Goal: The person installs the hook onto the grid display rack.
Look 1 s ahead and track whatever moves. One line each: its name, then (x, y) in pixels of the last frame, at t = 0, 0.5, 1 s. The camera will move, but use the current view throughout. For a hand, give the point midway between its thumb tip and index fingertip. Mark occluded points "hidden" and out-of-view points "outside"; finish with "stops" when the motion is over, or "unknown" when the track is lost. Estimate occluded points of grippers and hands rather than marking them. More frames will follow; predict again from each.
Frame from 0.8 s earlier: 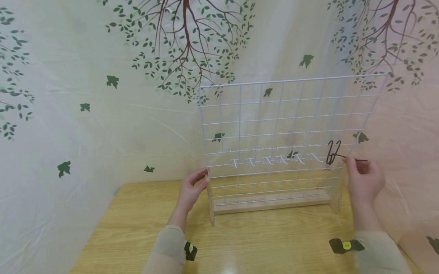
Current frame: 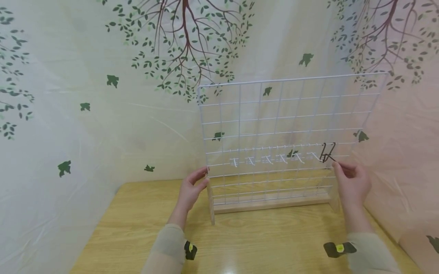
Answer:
right hand: (336, 162) (330, 169) (301, 185)

